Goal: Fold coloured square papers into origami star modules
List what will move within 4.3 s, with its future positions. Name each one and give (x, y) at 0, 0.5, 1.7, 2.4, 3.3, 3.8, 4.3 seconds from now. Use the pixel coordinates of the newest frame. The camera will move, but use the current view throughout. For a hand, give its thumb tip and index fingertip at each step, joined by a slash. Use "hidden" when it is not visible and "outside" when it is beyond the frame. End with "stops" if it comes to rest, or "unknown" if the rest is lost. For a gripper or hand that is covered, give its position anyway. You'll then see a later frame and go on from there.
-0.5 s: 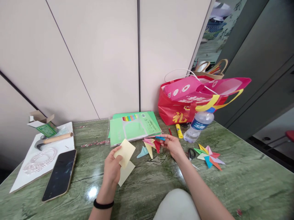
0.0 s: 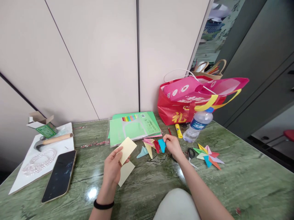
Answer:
pale yellow paper square: (126, 150) (126, 152) (140, 154) stops
bright blue origami module: (162, 145) (159, 145) (166, 149) stops
left hand: (124, 152)/(123, 148) (123, 152)/(120, 146) (136, 155)/(136, 148) (134, 154)/(134, 148) stops
right hand: (166, 143)/(163, 143) (166, 145)/(163, 147) (139, 156)/(142, 151) (140, 155)/(140, 153) stops

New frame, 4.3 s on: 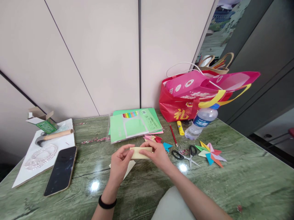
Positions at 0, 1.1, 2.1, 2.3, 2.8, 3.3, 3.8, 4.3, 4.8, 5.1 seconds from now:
left hand: (135, 150)/(134, 147) (136, 151)/(134, 147) (135, 151)/(134, 147) (136, 150)/(134, 145) (141, 153)/(140, 151) (139, 153)/(140, 152) (138, 152)/(139, 153) (135, 150)/(136, 150) (134, 149)/(135, 149) (132, 149)/(134, 148)
right hand: (140, 151)/(140, 150) (140, 151)/(141, 150) (141, 148)/(142, 150) (142, 148)/(143, 150) (142, 147)/(144, 149) (143, 147)/(144, 150) (140, 152)/(141, 154) (138, 161)/(142, 150) (138, 160)/(143, 150) (138, 158)/(142, 151)

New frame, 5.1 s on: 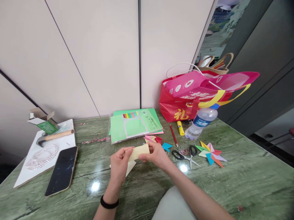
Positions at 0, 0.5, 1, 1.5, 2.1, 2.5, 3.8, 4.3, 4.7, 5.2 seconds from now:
pale yellow paper square: (139, 152) (137, 150) (141, 150) (139, 149) (137, 151) (139, 145) (128, 147) (139, 155) (130, 142) (132, 140)
left hand: (133, 149)/(134, 148) (131, 148)/(132, 147) (134, 149)/(136, 148) (132, 149)/(134, 147) (132, 148)/(133, 148) (130, 146)/(127, 141) (127, 146)/(127, 141) (134, 152)/(135, 145) (128, 146)/(129, 141) (128, 146)/(130, 139)
right hand: (138, 158)/(142, 151) (139, 156)/(145, 150) (138, 159)/(142, 141) (142, 156)/(142, 144) (147, 143)/(146, 140) (144, 147)/(144, 148) (134, 145)/(133, 140) (143, 143)/(136, 146) (133, 160)/(133, 152) (135, 147)/(135, 149)

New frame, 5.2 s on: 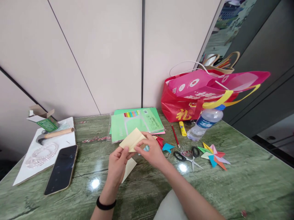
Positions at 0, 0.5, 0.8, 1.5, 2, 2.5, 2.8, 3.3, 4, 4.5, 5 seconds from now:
pale yellow paper square: (133, 141) (134, 143) (136, 143) (137, 143) (135, 145) (135, 146) (134, 144) (134, 142) (131, 141) (126, 139) (140, 157)
left hand: (129, 146)/(131, 139) (133, 150)/(132, 144) (134, 150)/(133, 144) (134, 150)/(133, 148) (137, 154)/(137, 147) (139, 155)/(140, 151) (138, 153)/(138, 148) (135, 149)/(135, 144) (131, 148)/(130, 142) (129, 147)/(127, 144) (139, 157)/(139, 154)
right hand: (136, 148)/(136, 149) (136, 146)/(139, 145) (136, 150)/(137, 146) (137, 150)/(136, 144) (137, 152)/(136, 147) (138, 153)/(137, 149) (138, 151)/(137, 146) (135, 150)/(143, 128) (139, 149)/(141, 131) (144, 144)/(145, 129) (140, 149)/(134, 143)

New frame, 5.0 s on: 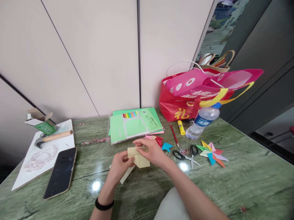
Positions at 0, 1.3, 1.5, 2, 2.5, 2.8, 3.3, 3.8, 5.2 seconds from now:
left hand: (138, 157)/(138, 154) (133, 150)/(131, 149) (134, 152)/(131, 149) (136, 153)/(133, 153) (136, 154)/(133, 153) (136, 155)/(133, 153) (138, 156)/(135, 155) (139, 158)/(137, 156) (138, 154)/(135, 153)
right hand: (139, 149)/(133, 143) (135, 153)/(137, 147) (135, 153)/(137, 147) (136, 155)/(139, 151) (136, 156)/(139, 151) (136, 156)/(139, 151) (136, 154)/(137, 151) (136, 153)/(138, 153) (134, 151)/(137, 153)

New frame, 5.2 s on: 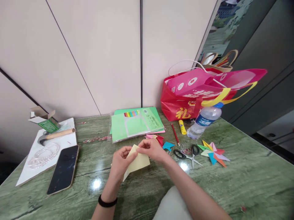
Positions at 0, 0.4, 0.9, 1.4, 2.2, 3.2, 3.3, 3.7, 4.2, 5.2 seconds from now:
pale yellow paper square: (138, 159) (137, 164) (135, 162) (128, 153) (136, 144) (134, 139) stops
left hand: (139, 153)/(136, 151) (136, 150)/(135, 152) (131, 148)/(130, 150) (120, 144)/(120, 146) (134, 150)/(132, 146) (134, 149)/(130, 138) (133, 149)/(131, 140) (132, 148)/(133, 146) (133, 148)/(133, 145) (135, 149)/(134, 146)
right hand: (136, 150)/(138, 151) (134, 153)/(137, 155) (140, 151)/(140, 154) (137, 146)/(137, 145) (139, 146)/(137, 147) (137, 145)/(140, 146) (137, 145)/(140, 146) (137, 145)/(140, 145) (138, 145)/(142, 141) (138, 144)/(140, 142)

